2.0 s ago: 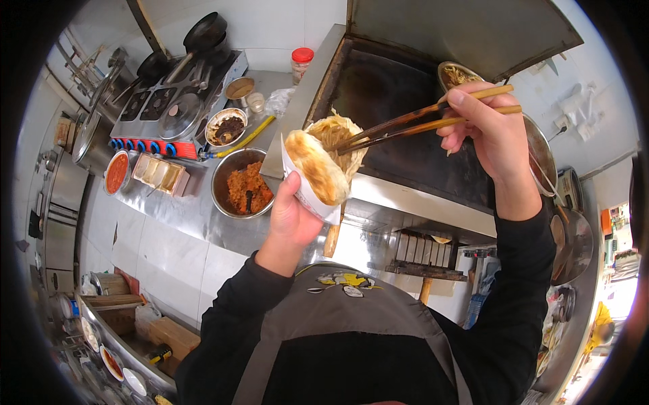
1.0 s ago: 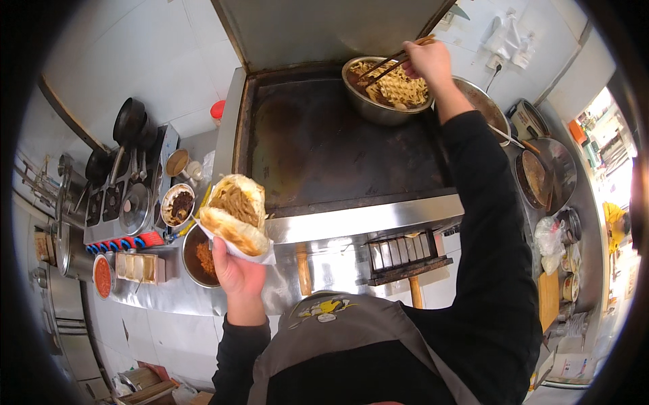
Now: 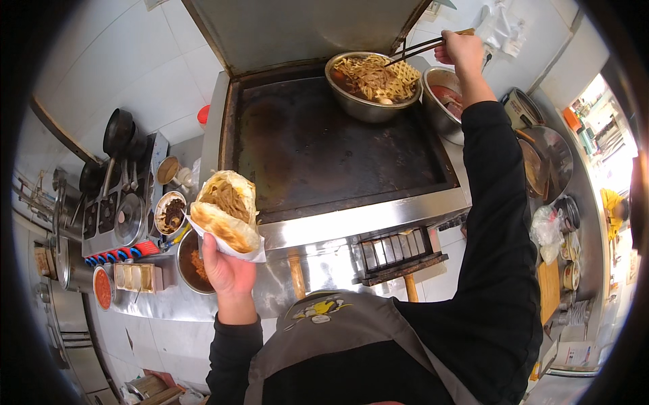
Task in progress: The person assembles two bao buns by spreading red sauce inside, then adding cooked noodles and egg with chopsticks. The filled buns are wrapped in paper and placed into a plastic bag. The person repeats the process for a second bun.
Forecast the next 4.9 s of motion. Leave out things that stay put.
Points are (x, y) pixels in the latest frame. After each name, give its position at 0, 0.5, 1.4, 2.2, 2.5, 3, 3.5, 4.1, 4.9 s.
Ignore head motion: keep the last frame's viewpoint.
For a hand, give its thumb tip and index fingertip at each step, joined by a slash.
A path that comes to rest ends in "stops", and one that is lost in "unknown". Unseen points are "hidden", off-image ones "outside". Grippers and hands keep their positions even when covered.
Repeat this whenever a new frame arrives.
filled flatbread bun in paper wrapper: (226, 214) (239, 191) (314, 99) (262, 134) (253, 211) (352, 302) (470, 294) (525, 279) (529, 218)
wooden chopsticks: (426, 47) (425, 45) (404, 51) (407, 66) (370, 87) stops
left hand: (204, 235)/(211, 207) (213, 208)/(222, 181) (292, 99)/(300, 90) (237, 139)/(249, 121) (223, 227)/(235, 195) (340, 311)/(336, 273) (474, 283)/(475, 277) (536, 241)/(531, 245) (510, 177)/(502, 184)
right hand: (441, 32)/(440, 40) (440, 33)/(438, 40) (438, 36)/(430, 40) (415, 53)/(416, 58) (379, 108)/(364, 74) (373, 313)/(362, 283) (482, 302)/(479, 284) (537, 277)/(529, 271) (531, 216)/(532, 221)

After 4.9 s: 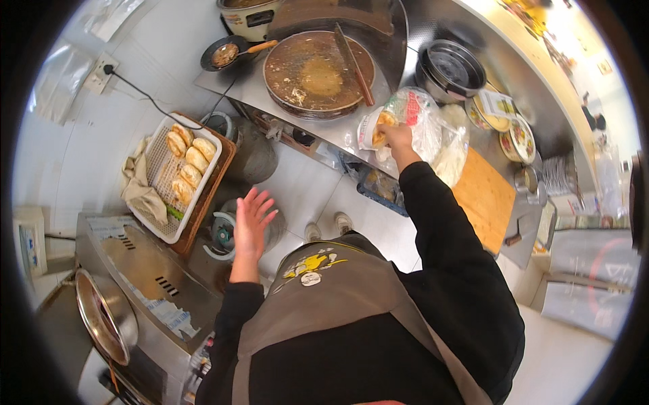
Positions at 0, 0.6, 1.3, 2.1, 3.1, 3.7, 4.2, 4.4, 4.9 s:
filled flatbread bun in paper wrapper: (379, 130) (377, 113) stops
round toasted flatbread bun: (201, 357) (201, 357) (201, 357) (248, 372) (281, 296) (267, 201) (255, 117) (246, 102) (234, 94)
oven rack drawer with wooden handle: (221, 369) (221, 369) (222, 371) (258, 381) (204, 373) (204, 373) hidden hidden hidden
cleaver with wooden handle: (350, 59) (350, 59) (350, 59) (350, 59) (350, 59) (350, 59) (351, 55) (350, 52) (306, 101)
left hand: (238, 200)/(257, 189) (250, 291)/(257, 272) (251, 371)/(248, 375) (315, 392)/(318, 393) (214, 380)/(206, 380) (248, 205)/(254, 189) (241, 115)/(243, 112) (234, 95)/(241, 95) (222, 84)/(232, 85)
right hand: (379, 128)/(388, 130) (380, 101)/(381, 108) (278, 318)/(279, 308) (250, 374)/(229, 370) (281, 291)/(278, 277) (302, 188)/(277, 186) (359, 81)/(370, 84) (362, 82)/(363, 96) (313, 138)/(309, 150)

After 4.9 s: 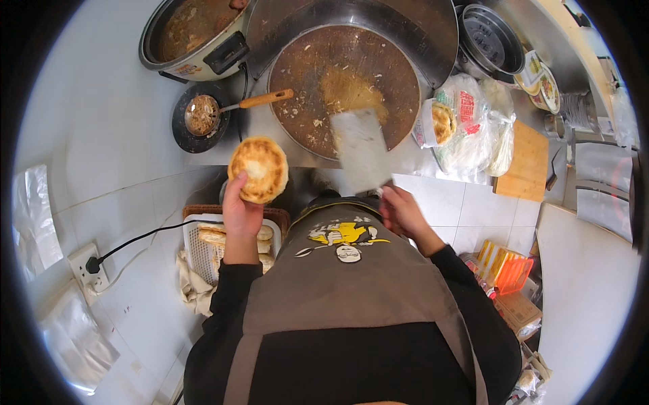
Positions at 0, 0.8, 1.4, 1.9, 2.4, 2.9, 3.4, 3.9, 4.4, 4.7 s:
round toasted flatbread bun: (258, 170) (349, 133) (353, 132) (353, 134) (353, 134) (352, 130) (358, 129) (338, 116) (364, 118) (364, 118)
cleaver with wooden handle: (361, 150) (407, 106) (401, 96) (397, 110) (383, 140) (373, 153) (384, 174) (384, 159) (380, 58) (385, 64)
left hand: (240, 174)/(247, 160) (335, 138)/(325, 136) (369, 129)/(351, 104) (365, 131)/(350, 104) (362, 124)/(342, 101) (360, 119)/(335, 101) (361, 129)/(334, 100) (320, 112)/(311, 107) (364, 154)/(356, 122) (346, 147)/(338, 136)
right hand: (385, 187)/(384, 199) (418, 147)/(415, 158) (405, 134)/(400, 148) (402, 151)/(395, 165) (393, 183)/(388, 197) (386, 191)/(382, 203) (410, 196)/(416, 209) (415, 187)/(418, 201) (397, 97)/(409, 98) (405, 61)/(414, 50)

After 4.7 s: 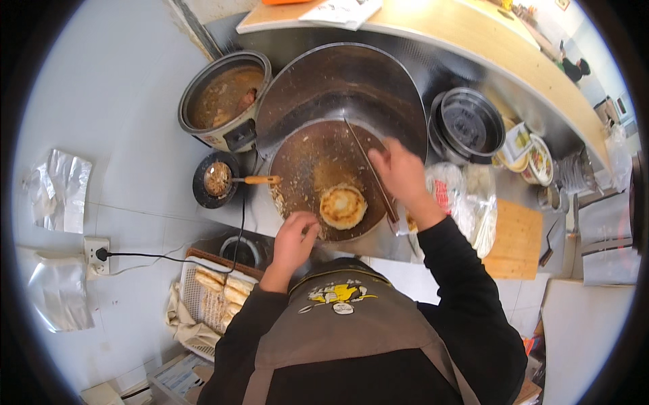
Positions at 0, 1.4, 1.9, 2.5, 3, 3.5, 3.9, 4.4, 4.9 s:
round toasted flatbread bun: (343, 207) (343, 207) (343, 207) (343, 207) (343, 207) (343, 207) (343, 207) (349, 204) (340, 185)
white printed paper bag: (340, 10) (332, 14) (285, 161) (329, 227) (329, 239) (312, 253) (319, 227) (324, 223) (302, 224)
left hand: (319, 227)/(314, 218) (293, 229)/(294, 234) (276, 215)/(285, 187) (310, 217)/(324, 212) (310, 222)/(336, 232) (302, 224)/(311, 225) (304, 212)/(318, 206) (306, 203)/(317, 202) (279, 210)/(291, 204)
right hand: (373, 156)/(386, 145) (332, 17)/(342, 19) (318, 195)/(316, 174) (350, 224)/(345, 221) (346, 224)/(322, 223) (320, 251)/(322, 262) (337, 220)/(333, 222) (362, 202)/(364, 207) (353, 187)/(358, 178)

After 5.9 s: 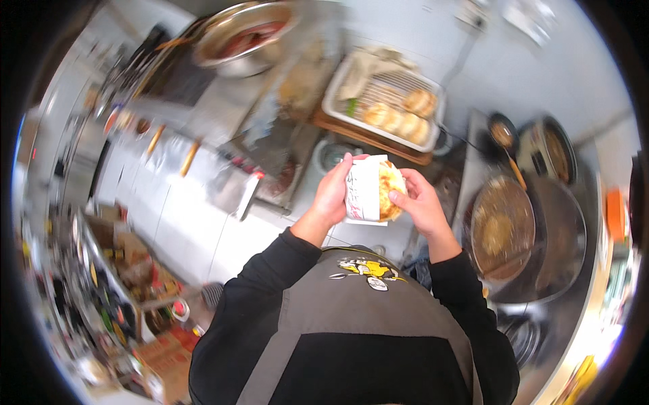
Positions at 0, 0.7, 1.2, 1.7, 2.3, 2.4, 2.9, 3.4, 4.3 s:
round toasted flatbread bun: (383, 190) (135, 257) (99, 237) (84, 231) (75, 248) stops
white printed paper bag: (364, 189) (142, 267) (103, 251) (87, 243) hidden hidden hidden (72, 247) (73, 242)
left hand: (347, 156)/(368, 157) (163, 267)/(120, 254) (102, 244)/(96, 243) (87, 234)/(84, 239) (73, 243)/(75, 261) (72, 243)/(76, 264) (69, 241)/(77, 264) (69, 242)/(74, 265) (70, 238)/(77, 259)
right hand: (388, 193)/(389, 174) (128, 257)/(133, 243) (92, 207)/(97, 206) (80, 207)/(81, 206) (86, 219)/(88, 217) (86, 225)/(85, 223) (76, 239)/(76, 241) (81, 238)/(81, 240) (84, 238)/(86, 238)

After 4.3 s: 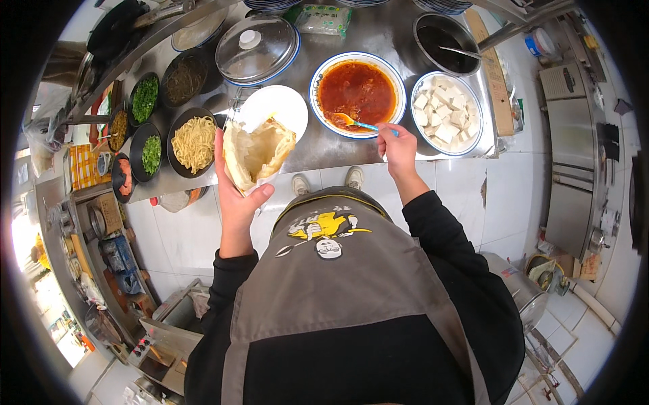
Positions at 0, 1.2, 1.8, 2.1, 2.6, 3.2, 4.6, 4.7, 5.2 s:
round toasted flatbread bun: (257, 153) (261, 154) (319, 102) (319, 100) (309, 107) (288, 108) (262, 116) (259, 121) (271, 108)
white printed paper bag: (246, 189) (244, 185) (293, 124) (286, 128) (276, 140) (254, 144) (220, 149) (218, 150) (227, 145)
yellow spoon with blue handle: (361, 125) (356, 123) (390, 91) (388, 113) (372, 135) (342, 148) (252, 171) (250, 171) (331, 111)
left hand: (272, 186)/(221, 132) (275, 187)/(224, 133) (322, 136)/(286, 71) (321, 138)/(273, 62) (315, 146)/(254, 68) (307, 151)/(229, 77) (277, 168)/(208, 73) (279, 170)/(207, 73) (280, 161)/(213, 68)
right hand: (379, 126)/(376, 127) (370, 124)/(367, 125) (422, 98)/(414, 92) (412, 121)/(405, 107) (409, 123)/(404, 110) (345, 142)/(343, 134) (297, 163)/(283, 159) (299, 156)/(285, 149) (369, 113)/(365, 103)

